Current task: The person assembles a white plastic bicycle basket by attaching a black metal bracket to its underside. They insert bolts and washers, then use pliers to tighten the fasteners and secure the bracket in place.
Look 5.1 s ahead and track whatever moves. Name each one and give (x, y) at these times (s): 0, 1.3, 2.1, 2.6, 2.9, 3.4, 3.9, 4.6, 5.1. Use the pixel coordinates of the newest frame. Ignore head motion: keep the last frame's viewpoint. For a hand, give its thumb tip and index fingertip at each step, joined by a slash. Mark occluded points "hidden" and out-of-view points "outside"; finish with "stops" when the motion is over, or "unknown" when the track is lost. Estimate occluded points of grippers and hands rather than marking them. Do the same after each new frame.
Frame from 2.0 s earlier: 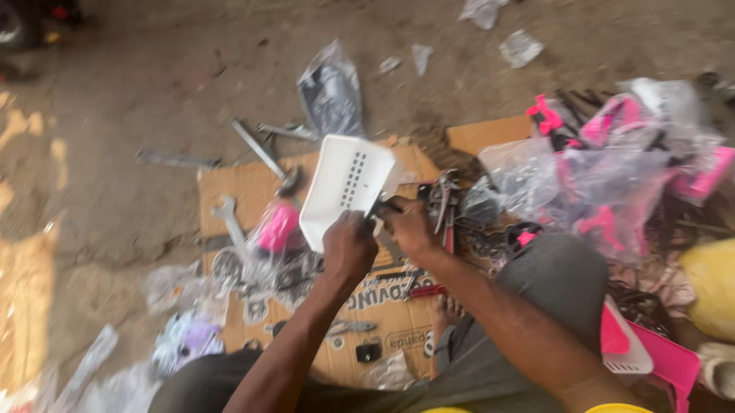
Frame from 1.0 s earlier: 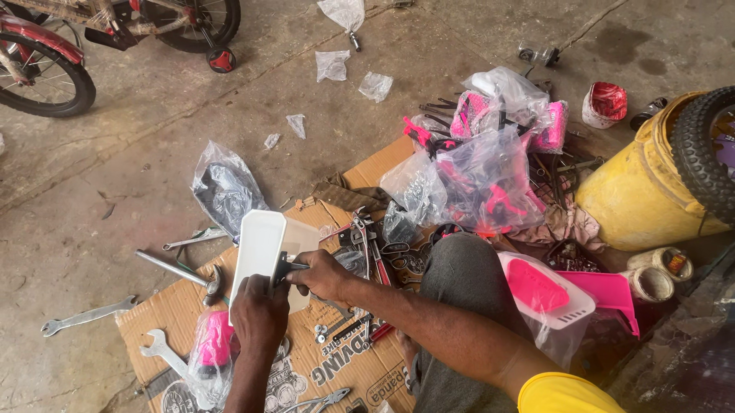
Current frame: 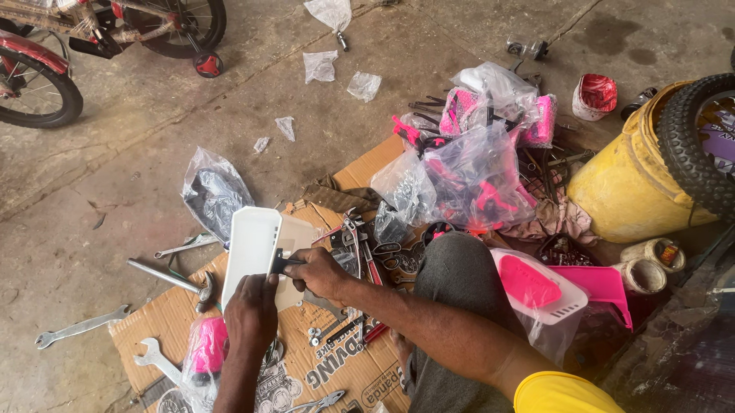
white plastic bicycle basket: (264, 252) (248, 263) (257, 247) (299, 264) (281, 248) (283, 261) (299, 257) (306, 270) (299, 270)
black metal bracket: (286, 263) (279, 269) (286, 265) (291, 301) hidden hidden hidden hidden hidden
left hand: (274, 278)/(268, 286) (279, 290)/(267, 301) (281, 282)/(273, 288) (284, 301)/(286, 289) (262, 282)/(250, 273) (300, 308)/(270, 279) (275, 300)/(259, 273) (260, 304)/(255, 278) (253, 298)/(250, 275)
right hand: (287, 271)/(284, 277) (282, 276)/(276, 277) (287, 271)/(291, 275) (301, 311)/(306, 299) (267, 296)/(264, 287) (281, 264)/(278, 264) (275, 266)/(275, 269) (266, 277)/(270, 286) (263, 285)/(265, 282)

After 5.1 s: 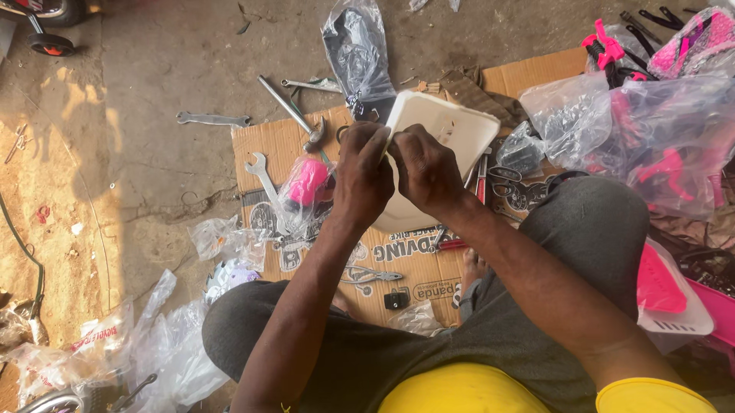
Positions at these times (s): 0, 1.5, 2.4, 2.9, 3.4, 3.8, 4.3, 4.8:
white plastic bicycle basket: (436, 149) (353, 166) (350, 143) (365, 156) (373, 157) (383, 166) (394, 161) (394, 160)
steel pliers: (374, 275) (374, 275) (410, 231) (408, 199) (381, 150) (376, 153) (396, 168) (420, 72)
left hand: (379, 157)/(389, 132) (305, 139)/(294, 126) (307, 135)/(308, 127) (323, 143)/(324, 140) (335, 147)/(331, 143) (337, 153)/(336, 151) (353, 153)/(351, 150) (365, 135)/(359, 132)
right hand: (395, 148)/(399, 145) (401, 258)/(401, 259) (409, 234)/(393, 216) (412, 241)/(403, 223) (418, 176)/(395, 136) (416, 164)/(389, 140) (411, 183)/(406, 192) (447, 85)/(406, 86)

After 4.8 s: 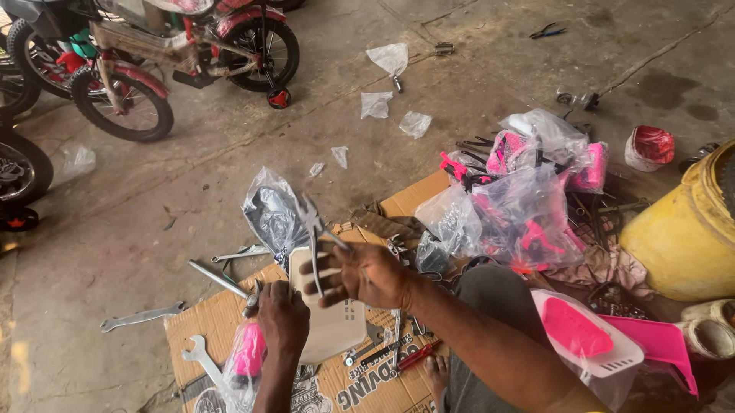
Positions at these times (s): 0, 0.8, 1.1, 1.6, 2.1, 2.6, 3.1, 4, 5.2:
white plastic bicycle basket: (326, 304) (313, 311) (311, 305) (314, 289) (318, 296) (320, 299) (319, 300) (329, 297) (339, 297)
steel pliers: (316, 239) (329, 245) (319, 264) (314, 292) (310, 294) (324, 302) (328, 302) (317, 295) (332, 296)
left hand: (294, 291)/(288, 290) (284, 302)/(277, 304) (281, 300)/(277, 299) (273, 297)/(268, 298) (277, 303)/(275, 300) (282, 303)/(277, 301) (283, 301)/(279, 300) (289, 304)/(285, 300) (300, 304)/(295, 298)
right hand: (337, 242)/(309, 250) (328, 280)/(326, 266) (328, 283)/(321, 284) (344, 309)/(319, 281) (347, 294)/(325, 270) (357, 318)/(345, 292) (350, 307)/(342, 284) (358, 299)/(325, 282) (364, 299)/(338, 277)

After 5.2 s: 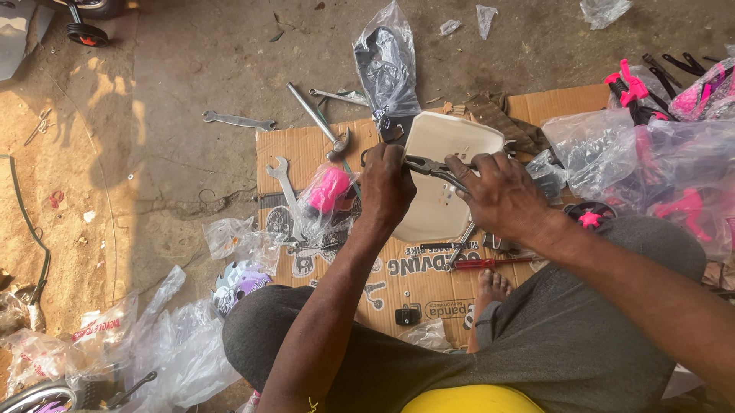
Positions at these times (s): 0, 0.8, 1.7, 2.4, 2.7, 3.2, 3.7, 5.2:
white plastic bicycle basket: (446, 176) (444, 176) (446, 171) (440, 174) (439, 183) (419, 183) (379, 128) (405, 160)
steel pliers: (439, 171) (435, 170) (438, 165) (434, 164) (435, 189) outside (497, 159) hidden
left hand: (402, 165)/(401, 158) (400, 164)/(399, 159) (398, 161)/(397, 156) (397, 163)/(396, 155) (403, 167)/(399, 164) (390, 164)/(382, 163) (357, 142)/(349, 149) (403, 204)/(398, 197)
right hand: (471, 189)/(453, 155) (472, 184)/(449, 157) (472, 186)/(454, 152) (474, 183)/(454, 153) (453, 205)/(444, 192) outside (472, 164)/(486, 160) (459, 152)/(461, 159)

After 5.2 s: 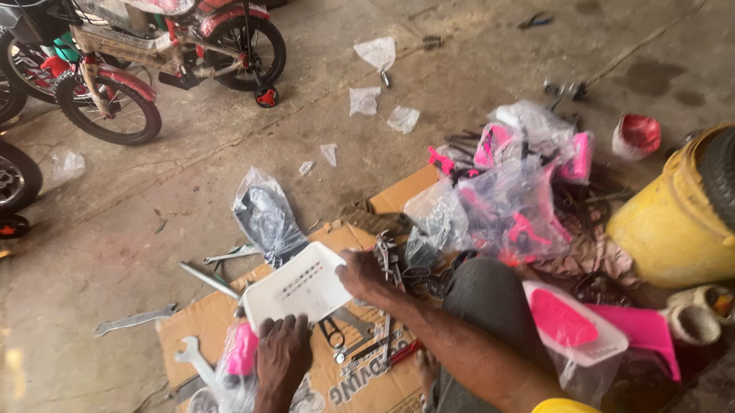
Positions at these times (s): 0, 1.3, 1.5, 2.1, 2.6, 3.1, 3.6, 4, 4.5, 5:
white plastic bicycle basket: (296, 293) (292, 297) (285, 288) (271, 284) (269, 282) (309, 259) (303, 258) (308, 258) stops
black metal bracket: hidden (282, 285) (283, 284) (292, 278) (295, 276) (326, 259) (323, 258) (327, 261) stops
left hand: (309, 333)/(302, 329) (291, 313)/(285, 301) (290, 315)/(287, 303) (306, 317)/(301, 296) (309, 315)/(306, 295) (336, 299)/(336, 276) (334, 300)/(334, 279) (335, 302)/(334, 280) (335, 308)/(336, 284) (332, 311)/(334, 288)
right hand: (340, 265)/(346, 269) (361, 373)/(358, 380) (340, 317)/(344, 321) (293, 298)/(293, 295) (299, 299)/(300, 294) (326, 278)/(328, 270) (322, 281)/(329, 279) (322, 281)/(335, 275) (322, 282)/(327, 278) (322, 287)/(325, 282)

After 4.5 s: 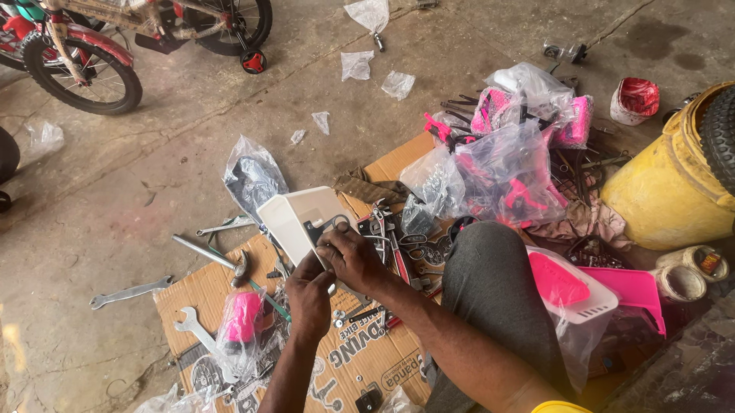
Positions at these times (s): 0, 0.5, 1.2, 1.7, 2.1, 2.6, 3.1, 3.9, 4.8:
white plastic bicycle basket: (305, 227) (304, 231) (309, 237) (304, 249) (297, 246) (281, 278) (295, 281) (243, 258) (273, 214)
black metal bracket: (325, 229) (323, 233) (319, 244) (307, 266) (303, 267) (296, 271) (297, 271) (251, 275) (252, 217)
small metal spanner: hidden hidden hidden hidden hidden hidden hidden (434, 266) (451, 90)
left hand: (333, 275)/(333, 251) (331, 278)/(332, 255) (296, 258)/(311, 246) (277, 258)/(299, 262) (276, 260)/(295, 266) (264, 274)/(282, 272) (279, 285)/(289, 281) (215, 279)/(232, 270) (230, 235)/(248, 217)
right hand: (320, 249)/(325, 245) (320, 254)/(323, 249) (322, 248)/(320, 242) (312, 268)/(306, 257) (307, 269)/(299, 255) (302, 287)/(303, 282) (362, 232)/(365, 233) (435, 279)/(434, 269) (442, 90)/(424, 93)

